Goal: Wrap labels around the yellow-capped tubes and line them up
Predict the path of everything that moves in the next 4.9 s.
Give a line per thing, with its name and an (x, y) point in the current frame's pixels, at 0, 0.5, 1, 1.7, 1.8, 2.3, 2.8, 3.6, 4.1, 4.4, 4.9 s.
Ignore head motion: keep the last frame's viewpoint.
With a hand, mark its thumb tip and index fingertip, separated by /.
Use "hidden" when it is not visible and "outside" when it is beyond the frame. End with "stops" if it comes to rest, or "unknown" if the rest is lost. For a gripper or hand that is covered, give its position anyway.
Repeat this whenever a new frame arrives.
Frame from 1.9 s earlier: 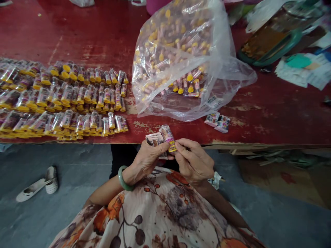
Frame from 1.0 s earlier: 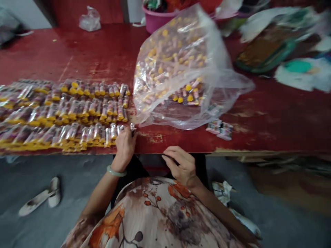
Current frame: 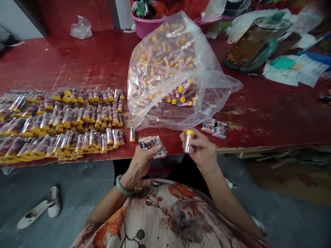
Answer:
yellow-capped tube: (189, 141) (172, 162) (176, 168) (182, 170) (183, 169) (173, 168) (167, 160) (166, 157) (164, 154) (159, 156) (146, 149)
stack of printed labels: (151, 143) (153, 147) (151, 148) (151, 149) (151, 149) (148, 150) (149, 153) (153, 155) (150, 154) (146, 155) (134, 150)
left hand: (164, 146)/(157, 141) (166, 150)/(163, 146) (164, 149)/(160, 151) (164, 146)/(161, 150) (164, 147)/(161, 149) (162, 150)/(159, 151) (165, 158)/(161, 156) (168, 160)/(165, 158) (166, 157)/(164, 157) (159, 157)/(159, 156) (147, 150)/(146, 155)
right hand: (191, 140)/(186, 132) (165, 156)/(164, 148) (166, 155)/(165, 156) (183, 173)/(186, 170) (183, 173)/(187, 170) (170, 171)/(173, 170) (176, 168)/(176, 157) (175, 164)/(169, 161) (173, 164)/(169, 159) (167, 165)/(164, 159) (161, 165)/(159, 162)

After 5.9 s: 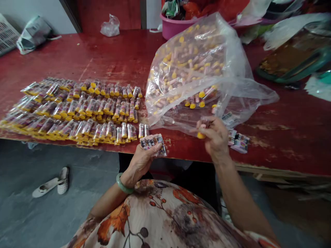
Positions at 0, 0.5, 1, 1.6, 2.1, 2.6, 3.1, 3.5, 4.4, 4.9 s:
yellow-capped tube: (203, 130) (180, 154) (189, 164) (183, 169) (177, 168) (171, 160) (174, 156) (175, 159) (158, 148) hidden
stack of printed labels: (152, 143) (160, 148) (153, 146) (154, 148) (155, 150) (155, 147) (159, 152) (161, 154) (144, 147) (116, 84)
left hand: (162, 145)/(159, 140) (173, 154)/(170, 150) (167, 149)/(163, 146) (168, 150)/(165, 148) (171, 157)/(165, 153) (169, 153)/(166, 151) (176, 165)/(171, 156) (179, 169)/(174, 158) (160, 158)/(157, 149) (124, 94)/(118, 95)
right hand: (199, 128)/(200, 122) (173, 156)/(180, 151) (182, 165)/(182, 158) (181, 171)/(181, 167) (172, 168)/(171, 164) (177, 174)/(177, 166) (180, 169)/(178, 164) (183, 169)/(178, 167) (173, 169)/(173, 167) (177, 167)/(173, 167)

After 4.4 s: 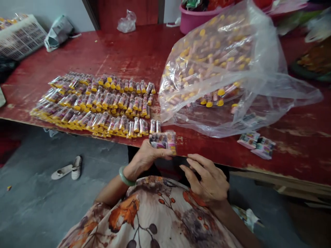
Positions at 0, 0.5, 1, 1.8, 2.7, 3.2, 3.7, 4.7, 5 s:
yellow-capped tube: hidden hidden hidden (227, 124) (203, 154) (209, 163) (204, 170) (195, 157) (197, 154)
stack of printed labels: (158, 141) (132, 78) (146, 94) (179, 132) (179, 145) (171, 140) (176, 144) (178, 147) (180, 151)
left hand: (174, 152)/(170, 144) (139, 89)/(133, 89) unknown
right hand: (186, 165)/(187, 162) (190, 164)/(186, 163) (216, 107)/(212, 109) (225, 129)/(220, 122) (200, 158)/(204, 150) (208, 167)/(202, 152) (197, 167)/(201, 165) (205, 171)/(205, 164) (206, 166)/(205, 163)

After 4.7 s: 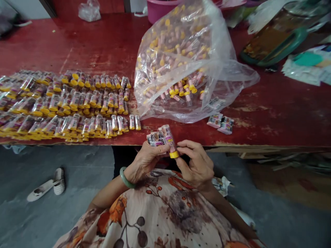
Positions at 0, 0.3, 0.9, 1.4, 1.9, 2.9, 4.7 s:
yellow-capped tube: (171, 145) (171, 142) (170, 142) (170, 142) (169, 141) (161, 138) hidden
stack of printed labels: (155, 138) (157, 142) (157, 143) (156, 143) (156, 143) (149, 140) hidden
clear plastic bag of tubes: (185, 62) (185, 62) (185, 62) (185, 62) (185, 62) (185, 62) (192, 48)
left hand: (171, 145)/(167, 142) (174, 152)/(171, 146) (173, 154)/(170, 145) (173, 154)/(169, 145) (173, 153)/(169, 146) (163, 145)/(162, 142) (166, 97)/(166, 101)
right hand: (180, 156)/(178, 149) (179, 152)/(177, 149) (178, 151)/(174, 153) (178, 152)/(174, 153) (177, 151)/(174, 153) (168, 147)/(165, 146) unknown

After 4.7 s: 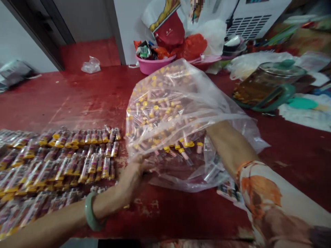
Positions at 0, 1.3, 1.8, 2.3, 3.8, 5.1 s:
stack of printed labels: hidden (149, 145) (161, 137) (149, 137) outside outside
clear plastic bag of tubes: (184, 124) (190, 128) (193, 122) (191, 122) (194, 128) (194, 128)
left hand: (160, 173)/(161, 179) (156, 144)/(153, 143) (165, 138)/(163, 138) (158, 135)/(158, 133) unknown

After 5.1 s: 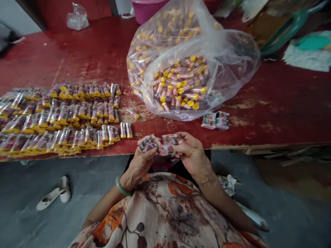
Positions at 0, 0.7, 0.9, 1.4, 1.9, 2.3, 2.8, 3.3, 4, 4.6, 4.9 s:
yellow-capped tube: hidden (184, 143) (187, 165) (190, 169) (180, 166) (177, 163) (180, 163) (172, 158) (166, 152) stops
stack of printed labels: (148, 143) (150, 140) (147, 141) (151, 142) (150, 145) (147, 145) (150, 145) (150, 147) (151, 151) stops
left hand: (159, 148)/(156, 142) (166, 141)/(158, 145) (164, 140)/(157, 144) (167, 143)/(163, 140) (167, 145)/(163, 143) (164, 147)/(160, 145) (164, 145)/(161, 145) (166, 151)/(162, 148) (166, 159)/(165, 151) (166, 162)/(166, 155) (164, 159)/(164, 153)
right hand: (172, 147)/(175, 137) (180, 144)/(180, 137) (185, 168)/(182, 157) (187, 172)/(185, 163) (178, 167)/(178, 162) (174, 165)/(175, 160) (179, 164)/(177, 158) (166, 161)/(171, 156) (175, 162)/(171, 162) (174, 162)/(171, 166) (172, 162)/(172, 161)

